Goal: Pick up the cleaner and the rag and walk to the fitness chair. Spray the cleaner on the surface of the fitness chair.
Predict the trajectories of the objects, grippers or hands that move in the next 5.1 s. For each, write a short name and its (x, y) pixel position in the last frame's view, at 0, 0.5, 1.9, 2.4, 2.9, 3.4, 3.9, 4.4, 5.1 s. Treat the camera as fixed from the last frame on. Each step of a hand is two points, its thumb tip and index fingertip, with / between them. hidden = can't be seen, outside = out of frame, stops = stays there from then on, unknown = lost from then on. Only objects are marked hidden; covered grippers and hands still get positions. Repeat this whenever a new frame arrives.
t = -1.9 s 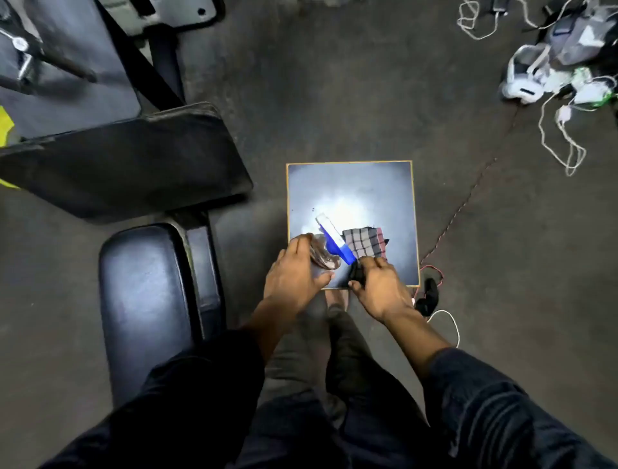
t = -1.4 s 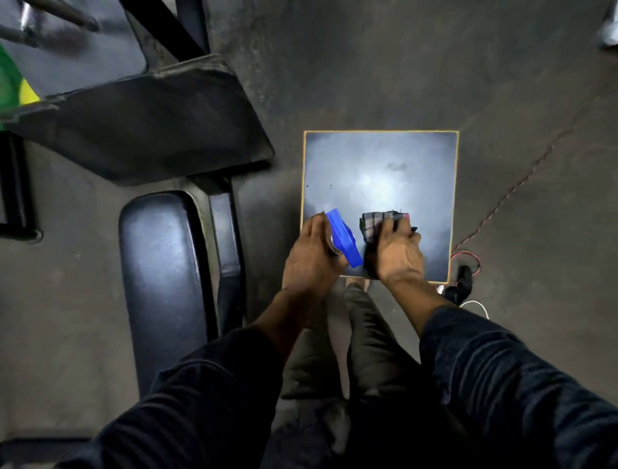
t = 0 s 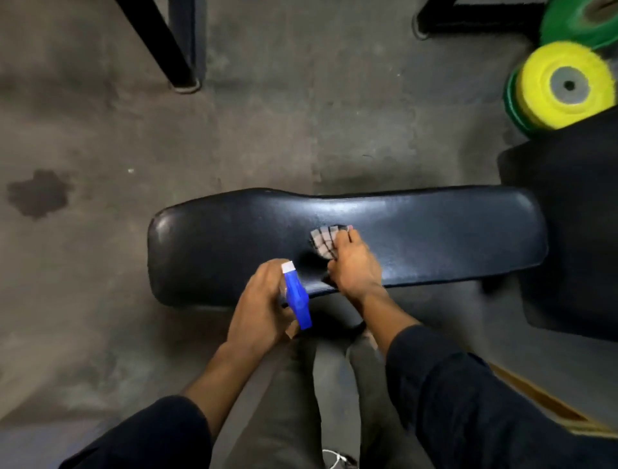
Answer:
clear spray bottle with blue trigger head: (294, 296) (297, 286) (555, 266) (526, 275) (508, 275) (455, 279) (441, 305) (468, 299) (420, 299)
checkered cloth rag: (330, 244) (330, 245) (429, 214) stops
left hand: (297, 306)/(292, 281) (296, 290)/(300, 254) (494, 248)/(498, 222) (494, 236)/(507, 213) (494, 235)/(506, 212) (435, 226)/(433, 201) (397, 222)/(392, 198) (397, 221)/(390, 197) (352, 227)/(346, 209)
right hand: (336, 265)/(340, 244) (335, 257)/(336, 243) (550, 254)/(556, 244) (528, 255)/(529, 266) (513, 258)/(509, 272) (449, 268)/(468, 271) (429, 289)/(438, 294) (452, 282)/(460, 289) (405, 301)/(403, 289)

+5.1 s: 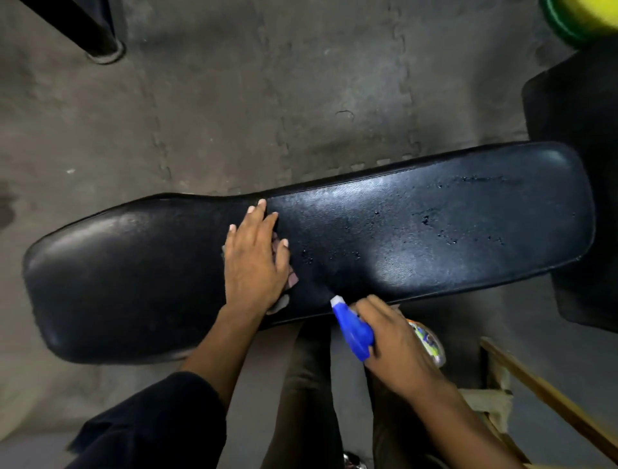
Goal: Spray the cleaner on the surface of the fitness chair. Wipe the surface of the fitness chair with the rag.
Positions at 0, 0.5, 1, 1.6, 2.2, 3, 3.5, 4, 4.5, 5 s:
clear spray bottle with blue trigger head: (384, 337) (333, 255) (241, 265) (250, 246) (242, 237) stops
checkered cloth rag: (270, 276) (252, 293) (259, 327) (300, 340) (332, 298) (573, 224) (612, 181) outside outside outside
left hand: (281, 241)/(272, 213) (263, 271)/(246, 261) (263, 302)/(255, 287) (297, 310)/(299, 300) (338, 286)/(339, 281) (529, 193)/(527, 175) (502, 191)/(516, 155) (497, 192)/(511, 155) stops
right hand: (362, 341)/(353, 331) (286, 248)/(295, 217) (197, 273)/(198, 221) (231, 276)/(239, 215) (331, 269)/(352, 225) (557, 231)/(563, 217) (557, 199)/(575, 170) (549, 229)/(578, 197) (538, 227)/(571, 191) (543, 194)/(566, 157)

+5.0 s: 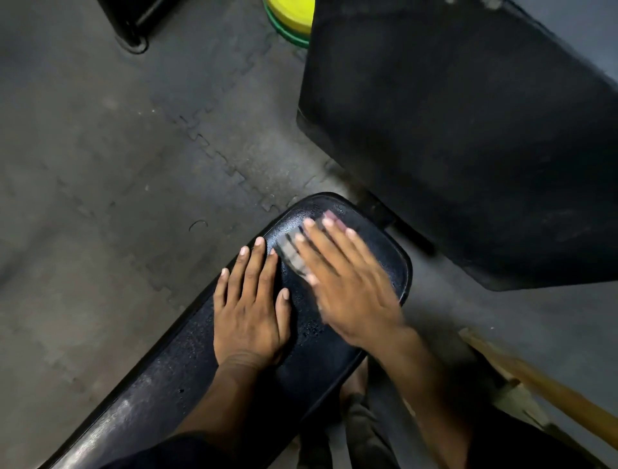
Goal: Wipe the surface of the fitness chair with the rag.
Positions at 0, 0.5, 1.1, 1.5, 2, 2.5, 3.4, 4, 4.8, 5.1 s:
checkered cloth rag: (309, 248) (293, 246) (350, 313) (365, 320) (345, 312) (262, 357) (164, 346) (176, 369) (241, 305) (207, 408)
left hand: (280, 288)/(267, 247) (278, 287)/(265, 250) (282, 289)/(269, 247) (281, 294)/(270, 256) (189, 409)/(173, 375) (187, 404)/(172, 373) (187, 402)/(172, 373) (185, 405)/(173, 380) (180, 410)/(172, 384) (169, 430)/(161, 402)
right hand: (313, 269)/(304, 225) (297, 272)/(285, 229) (347, 340)/(344, 291) (354, 339)/(388, 304) (331, 327)/(344, 284) (271, 387)/(250, 342) (169, 378)/(157, 341) (196, 396)/(167, 358) (252, 330)/(228, 289) (238, 440)/(193, 406)

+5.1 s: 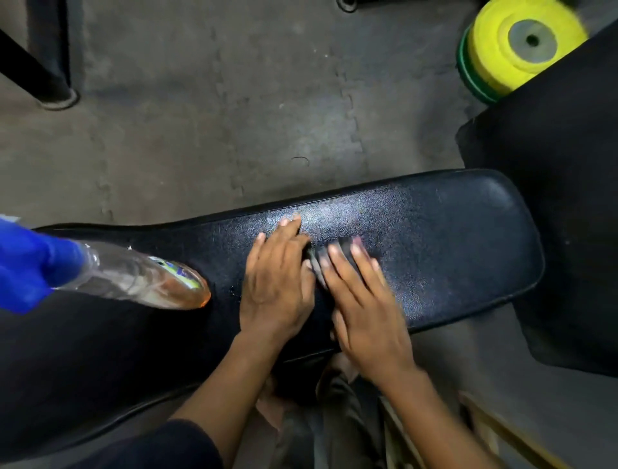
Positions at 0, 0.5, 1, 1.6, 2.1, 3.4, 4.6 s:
checkered cloth rag: (336, 265) (342, 319) (346, 330) (304, 260) (278, 260) (221, 243) (234, 340)
left hand: (303, 259)/(304, 235) (308, 279)/(305, 245) (311, 284)/(303, 251) (275, 332)/(286, 319) (166, 362)/(163, 340) (156, 299)/(136, 281) (158, 304)/(138, 276)
right hand: (342, 309)/(328, 255) (322, 350)/(330, 310) (324, 355)/(352, 323) (306, 293)/(297, 246) (278, 297)/(266, 246) (226, 283)/(198, 250) (228, 386)/(223, 332)

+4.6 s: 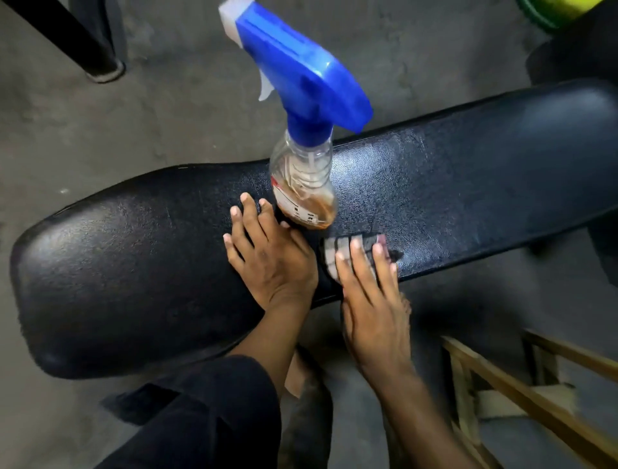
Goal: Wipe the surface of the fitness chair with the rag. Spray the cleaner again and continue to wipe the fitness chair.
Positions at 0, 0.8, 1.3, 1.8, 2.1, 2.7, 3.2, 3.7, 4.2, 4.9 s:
clear spray bottle with blue trigger head: (305, 150) (305, 150) (305, 150) (305, 150) (305, 150) (305, 150) (305, 150) (305, 150) (299, 151) (287, 329)
checkered cloth rag: (355, 257) (437, 204) (399, 220) (380, 227) (387, 278) (343, 282) (343, 271) (379, 209) (385, 227) (385, 227)
left hand: (282, 228)/(259, 205) (287, 240)/(261, 219) unknown
right hand: (353, 298)/(345, 250) (435, 237)/(443, 184) (413, 253)/(402, 207) (380, 261)/(377, 214) (384, 299)/(399, 263) (334, 343)/(331, 286) (341, 342)/(321, 273) (372, 250)/(365, 184) (239, 126)/(218, 84) (251, 296)/(280, 325)

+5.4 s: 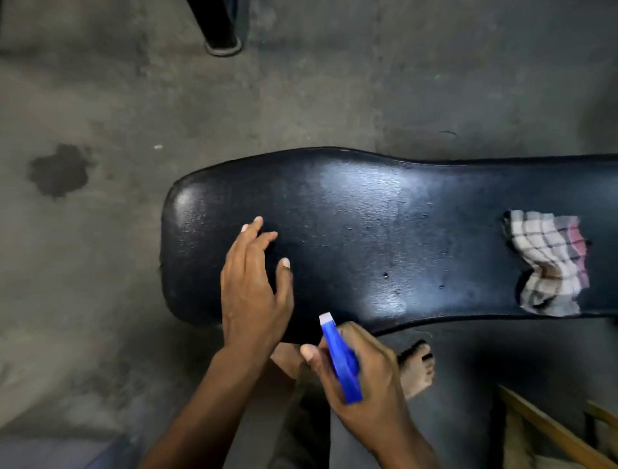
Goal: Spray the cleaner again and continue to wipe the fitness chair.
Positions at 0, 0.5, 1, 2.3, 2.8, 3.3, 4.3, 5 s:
clear spray bottle with blue trigger head: (346, 372) (346, 383) (407, 379) outside outside outside stops
checkered cloth rag: (547, 261) (547, 261) (547, 261) (547, 261) (547, 261) (547, 261) (425, 169) (399, 188)
left hand: (282, 261)/(271, 235) (247, 283)/(233, 253) (341, 279)/(334, 245) (585, 287)/(593, 259) (599, 280)/(602, 252) (534, 257)/(528, 228) (364, 200)/(356, 178) (363, 203)/(354, 182)
right hand: (311, 345)/(338, 365) (299, 357)/(320, 370) (380, 342)/(388, 353) outside outside outside (415, 188)/(415, 153) (396, 210)/(397, 167)

